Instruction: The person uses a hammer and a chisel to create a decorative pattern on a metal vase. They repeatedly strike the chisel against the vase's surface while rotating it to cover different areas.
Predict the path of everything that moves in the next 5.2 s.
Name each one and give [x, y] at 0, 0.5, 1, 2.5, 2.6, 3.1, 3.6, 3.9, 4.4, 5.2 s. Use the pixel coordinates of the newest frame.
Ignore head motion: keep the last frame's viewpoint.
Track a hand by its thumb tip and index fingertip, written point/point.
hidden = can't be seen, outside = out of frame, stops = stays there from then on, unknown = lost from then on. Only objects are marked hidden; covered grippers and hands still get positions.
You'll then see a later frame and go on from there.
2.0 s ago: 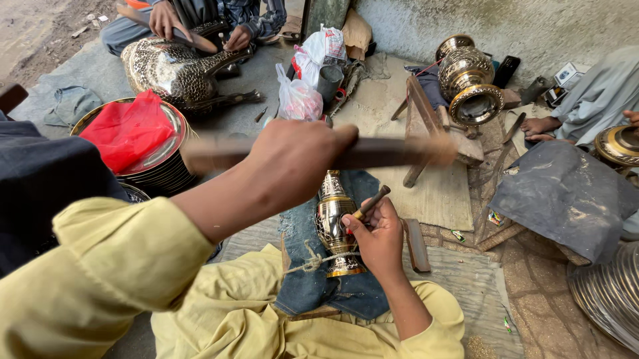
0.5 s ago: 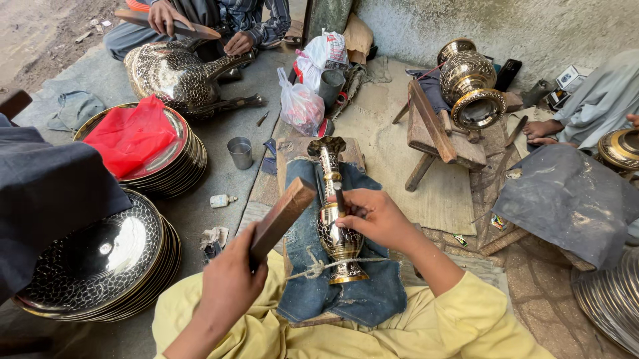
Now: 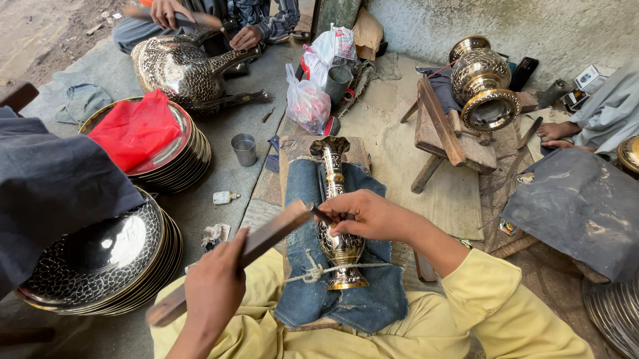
wooden bar mallet: [232, 262] [253, 207] [288, 166] [292, 162] [246, 179] [254, 222] [243, 273] [236, 247] [256, 191] [357, 168]
small metal chisel: [323, 216] [334, 209] [370, 211] [361, 212] [357, 209] [350, 199] [323, 207] [319, 217] [348, 194] [385, 222]
left hand: [239, 265]/[244, 229] [244, 235]/[250, 191] [289, 176]/[316, 143] [281, 173]/[303, 156] [263, 183]/[284, 163] [246, 235]/[257, 198] [247, 278]/[253, 234] [240, 257]/[217, 225] [256, 200]/[271, 153] [372, 177]/[403, 147]
right hand: [331, 235]/[319, 219] [336, 231]/[330, 210] [351, 223]/[364, 206] [344, 224]/[355, 216] [343, 225]/[350, 212] [342, 221]/[339, 199] [333, 229]/[318, 213] [333, 232]/[315, 215] [342, 218]/[343, 194] [360, 219]/[378, 218]

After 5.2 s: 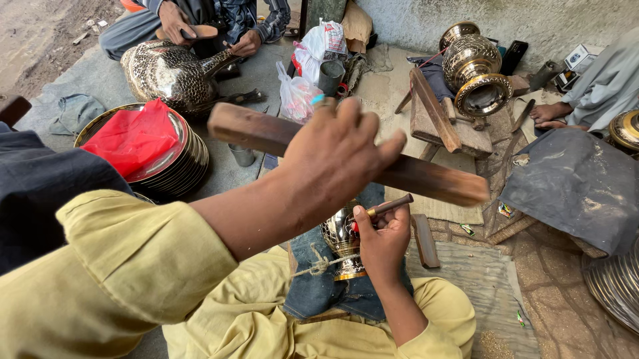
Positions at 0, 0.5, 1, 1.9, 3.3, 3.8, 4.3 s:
wooden bar mallet: [349, 157] [357, 152] [296, 146] [258, 251] [261, 140] [372, 144] [320, 138]
small metal chisel: [382, 209] [382, 209] [372, 198] [326, 183] [362, 181] [383, 204] [362, 181]
left hand: [365, 165]/[394, 133] [375, 172]/[378, 162] [328, 148]/[335, 140] [255, 270]/[259, 229] [296, 142]/[309, 133] [372, 155]/[380, 144] [300, 142]/[325, 127]
right hand: [358, 209]/[375, 206] [356, 212]/[373, 208] [348, 205]/[365, 204] [331, 207]/[318, 187] [345, 200]/[353, 183] [358, 205]/[375, 205] [348, 199]/[356, 172]

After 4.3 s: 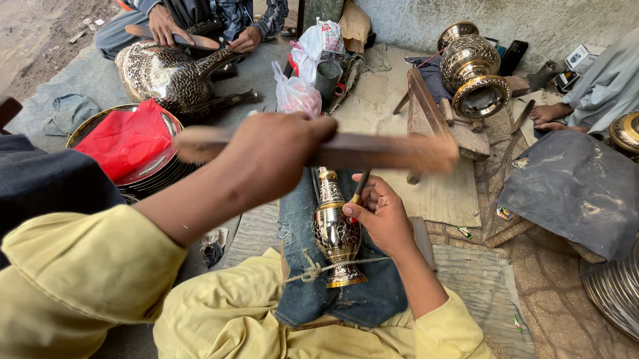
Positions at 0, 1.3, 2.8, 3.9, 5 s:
wooden bar mallet: [315, 150] [234, 211] [236, 266] hidden [379, 191]
small metal chisel: [359, 189] [326, 193] [302, 217] [383, 223] [390, 237]
left hand: [294, 154]/[319, 138] [235, 225]/[248, 175] [236, 286]/[213, 248] [337, 298]/[346, 270] [400, 214]/[438, 183]
right hand: [346, 208]/[353, 180] [331, 214]/[322, 195] [323, 226]/[306, 216] [363, 229]/[374, 220] [362, 234]/[383, 231]

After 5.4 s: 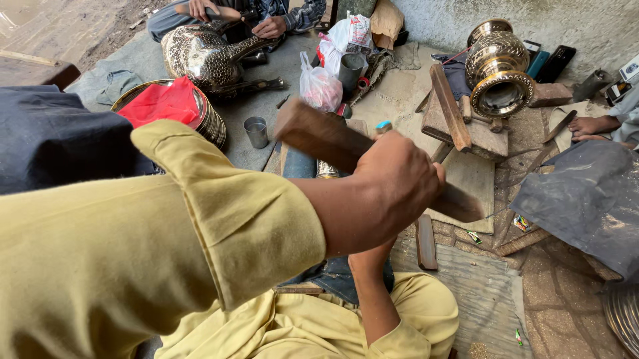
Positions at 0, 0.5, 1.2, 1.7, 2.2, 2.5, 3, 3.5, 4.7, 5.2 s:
wooden bar mallet: [379, 165] [375, 154] [376, 152] [333, 135] [330, 133] [257, 145] [240, 207] [243, 217] [237, 155] [224, 221]
small metal chisel: hidden hidden hidden hidden [369, 200] [354, 191] [322, 193] [348, 178] [341, 180] [313, 190]
left hand: [418, 174]/[432, 158] [418, 197]/[422, 182] [426, 199]/[444, 182] [382, 176]/[374, 168] [346, 141]/[355, 124] [294, 150]/[312, 127] [236, 227]/[233, 181] [236, 231]/[242, 190] [243, 159]/[277, 126] [229, 226]/[226, 180]
right hand: [355, 200]/[376, 199] [356, 201]/[379, 197] [360, 204]/[383, 196] [348, 204]/[372, 189] [344, 200]/[362, 197] [336, 200]/[347, 191] [321, 208]/[319, 195] [330, 196]/[338, 171] [325, 197]/[335, 184] [313, 207]/[310, 190]

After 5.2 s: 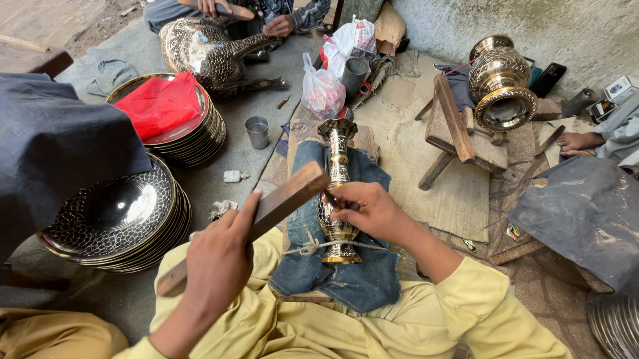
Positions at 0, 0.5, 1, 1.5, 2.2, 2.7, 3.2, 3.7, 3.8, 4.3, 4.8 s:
wooden bar mallet: [245, 229] [256, 245] [251, 239] [239, 229] [241, 194] [311, 123] [280, 140] [255, 176] [261, 206] [252, 248] [252, 217]
small metal chisel: [332, 200] [332, 195] [323, 204] [323, 204] [370, 186] [377, 198] [362, 182] [333, 186] [331, 194] [325, 189] [323, 193]
left hand: [249, 235]/[249, 187] [254, 260]/[245, 221] [254, 257]/[240, 217] [247, 241]/[228, 205] [257, 192]/[282, 160] [356, 144]/[351, 144] [276, 147]/[315, 108] [256, 205]/[247, 153] [257, 222]/[259, 179] [254, 256]/[262, 213] [242, 234]/[245, 191]
right hand: [333, 217]/[329, 200] [338, 216]/[330, 200] [337, 219]/[317, 202] [339, 217]/[322, 202] [351, 195]/[363, 184] [353, 199]/[372, 199] [344, 199]/[354, 185] [335, 208]/[330, 191] [334, 209]/[329, 187] [332, 208]/[320, 188] [334, 212]/[324, 190]

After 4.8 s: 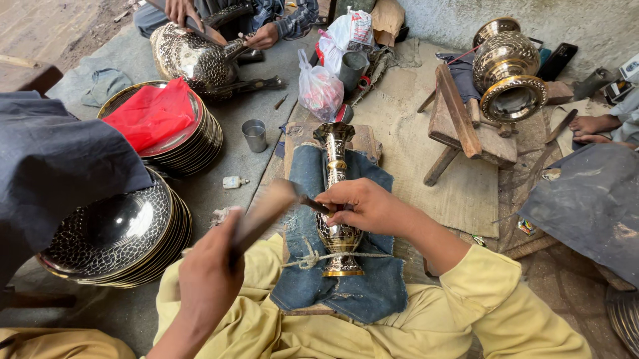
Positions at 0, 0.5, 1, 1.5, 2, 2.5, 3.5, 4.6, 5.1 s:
wooden bar mallet: [245, 234] [242, 183] [216, 160] [233, 193] [320, 128] [319, 127] [249, 251] [237, 180] [235, 175]
small metal chisel: [316, 206] [337, 189] [338, 189] [346, 185] [381, 203] [371, 194] [322, 186] [348, 180] [349, 179]
left hand: [235, 252]/[234, 210] [240, 207]/[235, 153] [245, 189]/[225, 155] [234, 202]/[258, 158] [346, 131]/[352, 127] [324, 128]/[344, 116] [255, 260]/[266, 213] [242, 192]/[268, 144] [240, 178]/[271, 141]
right hand: [329, 225]/[316, 202] [334, 212]/[330, 190] [336, 213]/[330, 192] [337, 210]/[339, 189] [353, 202]/[373, 204] [347, 203]/[365, 199] [330, 209]/[314, 184] [339, 200]/[339, 179] [341, 204]/[343, 185]

